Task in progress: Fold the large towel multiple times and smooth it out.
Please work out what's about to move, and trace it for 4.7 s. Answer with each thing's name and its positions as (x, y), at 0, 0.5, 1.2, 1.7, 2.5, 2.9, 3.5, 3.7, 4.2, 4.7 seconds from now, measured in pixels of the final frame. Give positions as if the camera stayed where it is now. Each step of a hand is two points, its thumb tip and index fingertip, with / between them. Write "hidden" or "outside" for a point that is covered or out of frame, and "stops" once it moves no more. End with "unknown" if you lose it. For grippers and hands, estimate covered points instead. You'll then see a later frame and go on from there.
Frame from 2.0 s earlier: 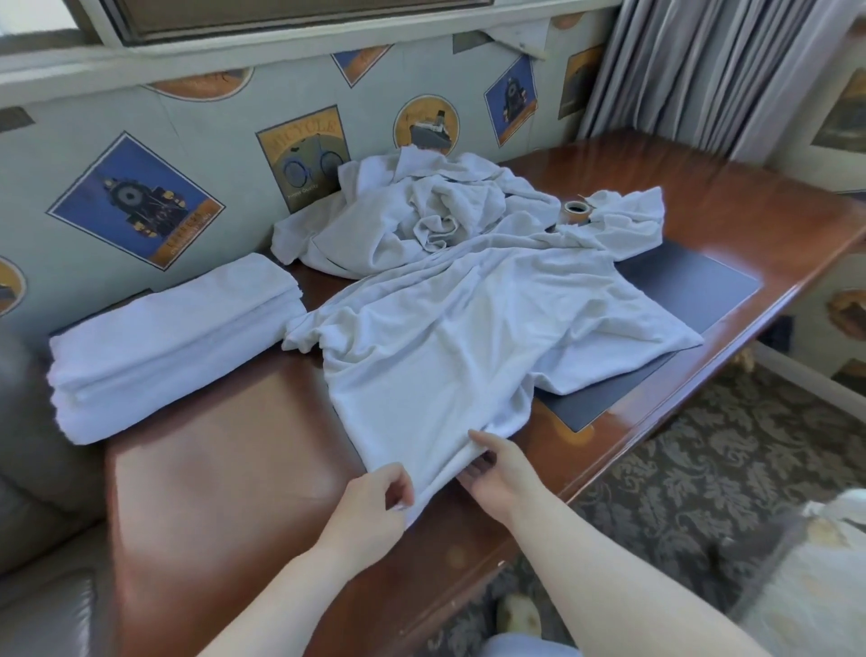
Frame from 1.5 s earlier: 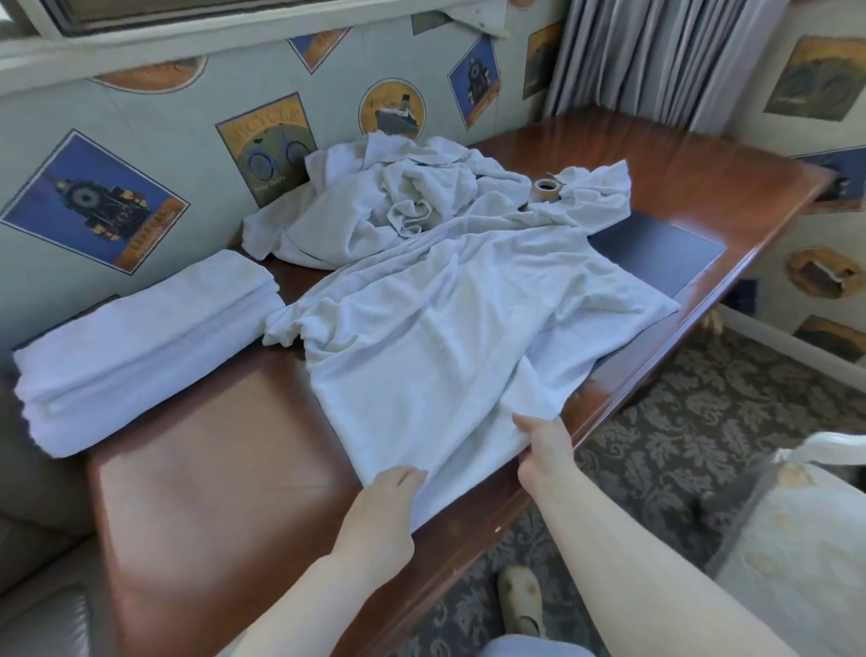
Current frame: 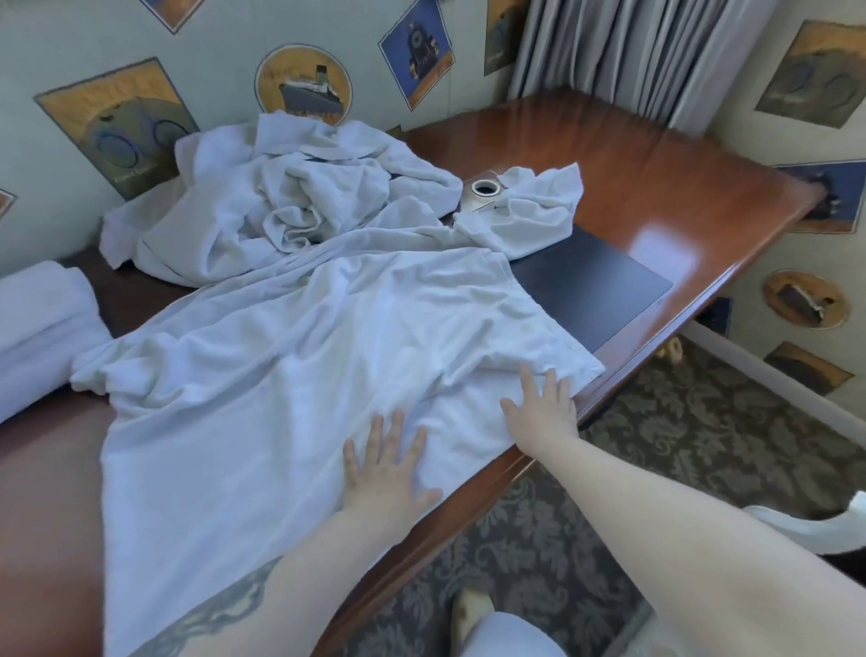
large white towel: (325, 379) (331, 386) (375, 355) (397, 361) (446, 331) (458, 327) (446, 331) (423, 343) (408, 348) (399, 347)
left hand: (439, 481)/(422, 418) (460, 452)/(442, 408) (488, 409)/(460, 391) (533, 408)/(499, 397) (500, 436)/(497, 426) (502, 443)/(497, 429) (463, 451)/(457, 452) (403, 495)/(408, 481) (348, 530)/(352, 515) (261, 598)/(273, 576)
right hand: (507, 396)/(524, 364) (544, 379)/(568, 351) (529, 349)/(526, 340) (562, 358)/(553, 352) (609, 360)/(603, 364) (625, 353)/(638, 344) (534, 456)/(480, 433) (469, 493)/(422, 488) (475, 515)/(426, 502) (396, 548)/(372, 541)

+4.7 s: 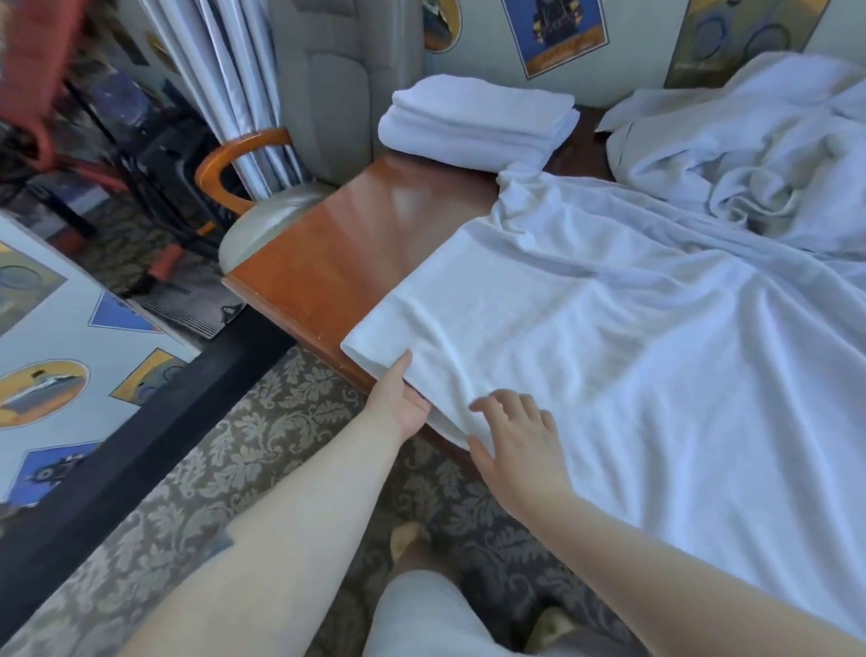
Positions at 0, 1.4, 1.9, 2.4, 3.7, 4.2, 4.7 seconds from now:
large white towel: (670, 359) (636, 355) (617, 354) (620, 352) (657, 365) (658, 368) (679, 384)
left hand: (415, 351)/(430, 354) (338, 333)/(343, 329) (514, 357)/(523, 323) (643, 469)/(659, 407) (600, 395)/(592, 355) (627, 411)/(632, 374) (616, 420)/(603, 376)
right hand: (473, 434)/(472, 412) (415, 417)/(411, 412) (478, 398)/(497, 359) (694, 515)/(764, 500) outside outside outside

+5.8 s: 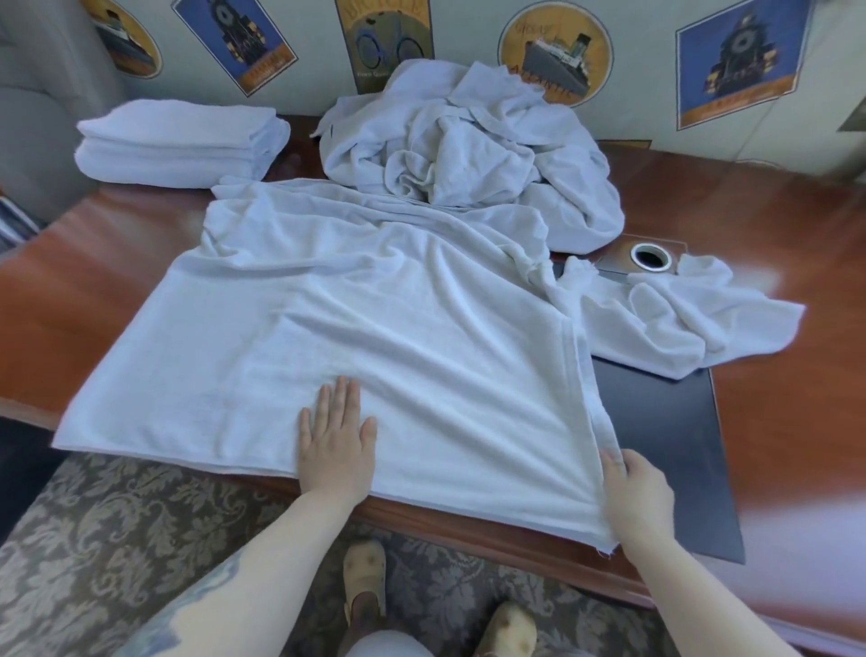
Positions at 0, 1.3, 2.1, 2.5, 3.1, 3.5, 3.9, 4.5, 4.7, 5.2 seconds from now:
large white towel: (379, 339) (380, 331) (344, 305) (339, 285) (315, 272) (271, 246) (264, 226) (284, 239) (293, 248) (303, 260)
left hand: (365, 414)/(343, 377) (497, 482)/(468, 420) (207, 352)/(205, 315) (188, 241)/(196, 237) (230, 206)/(241, 193) (188, 186)/(184, 170) (183, 165)/(167, 146) (216, 178)/(219, 162) (250, 219)/(264, 209) (218, 206)/(228, 209)
right hand: (616, 449)/(613, 487) (509, 455)/(514, 403) (232, 359)/(246, 326) (180, 335)/(179, 310) (238, 204)/(245, 189) (242, 174)/(241, 149) (256, 168)/(248, 170) (258, 92)/(263, 87) (247, 104)/(244, 93) (223, 221)/(218, 209)

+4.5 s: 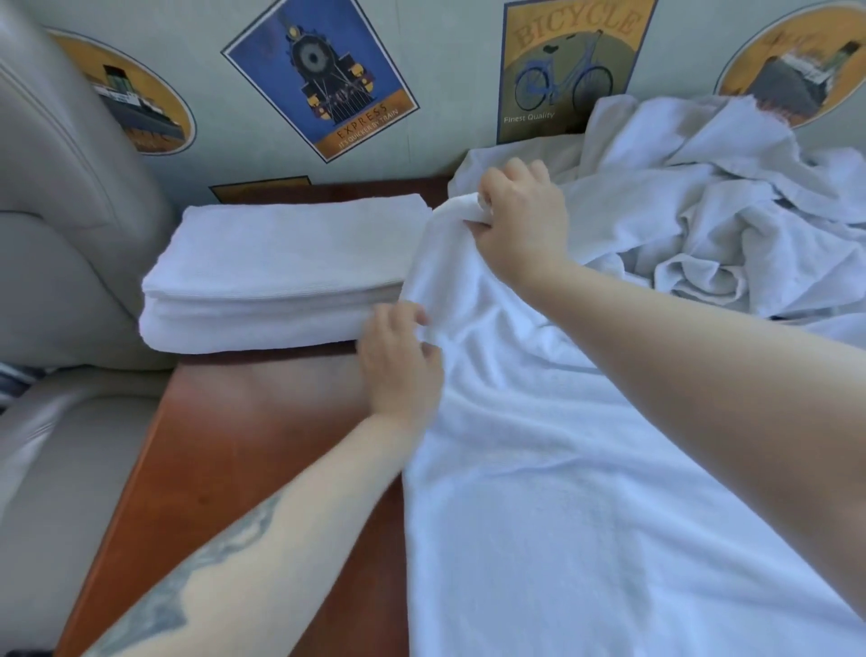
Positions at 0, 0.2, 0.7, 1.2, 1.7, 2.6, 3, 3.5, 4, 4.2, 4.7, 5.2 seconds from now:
large white towel: (649, 481) (662, 490) (759, 550) (773, 535) (835, 563) (783, 614) (807, 603) (757, 573) (705, 484) (689, 474) (735, 507) (824, 585)
left hand: (423, 350)/(423, 325) (477, 398)/(472, 366) (472, 416)/(495, 419) (444, 512)/(472, 492) (451, 510)/(465, 487) (638, 484)/(641, 471) (617, 488)/(625, 469) (594, 403)/(607, 406) (567, 334)/(579, 328) (574, 318)/(589, 314) (543, 364)/(581, 358) (468, 479)/(462, 450)
right hand: (480, 209)/(487, 199) (482, 237)/(487, 225) (502, 448)/(482, 426) (604, 384)/(585, 393) (696, 429)/(701, 425) (727, 437)/(711, 425) outside/(840, 375) (843, 409)/(800, 407) (794, 345)/(774, 333) (764, 335)/(747, 322) outside outside

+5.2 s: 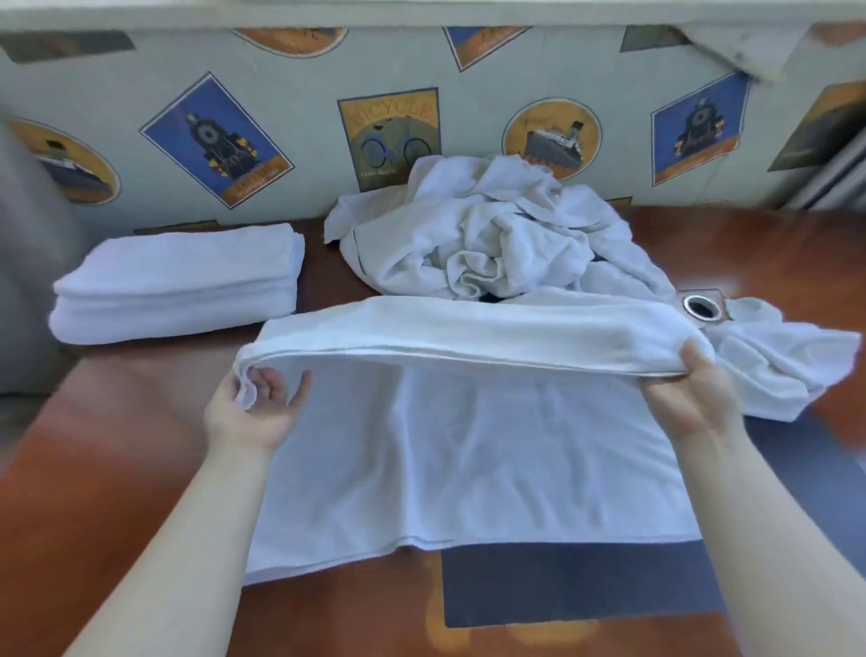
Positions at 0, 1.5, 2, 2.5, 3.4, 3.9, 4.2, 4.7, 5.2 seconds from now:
large white towel: (474, 413) hidden hidden (475, 457) (431, 462) (389, 456) (373, 440) (373, 435) (373, 430)

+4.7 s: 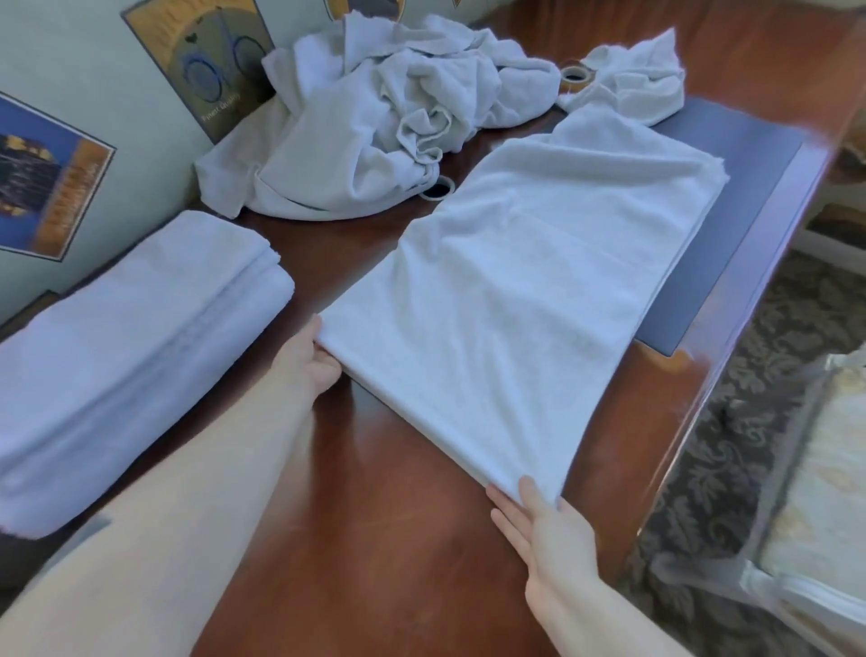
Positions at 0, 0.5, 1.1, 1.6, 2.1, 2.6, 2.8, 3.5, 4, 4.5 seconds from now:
large white towel: (527, 277) (517, 279) (493, 349) (488, 365) (495, 338) (515, 335) (514, 341) (586, 260) (601, 241) (571, 256)

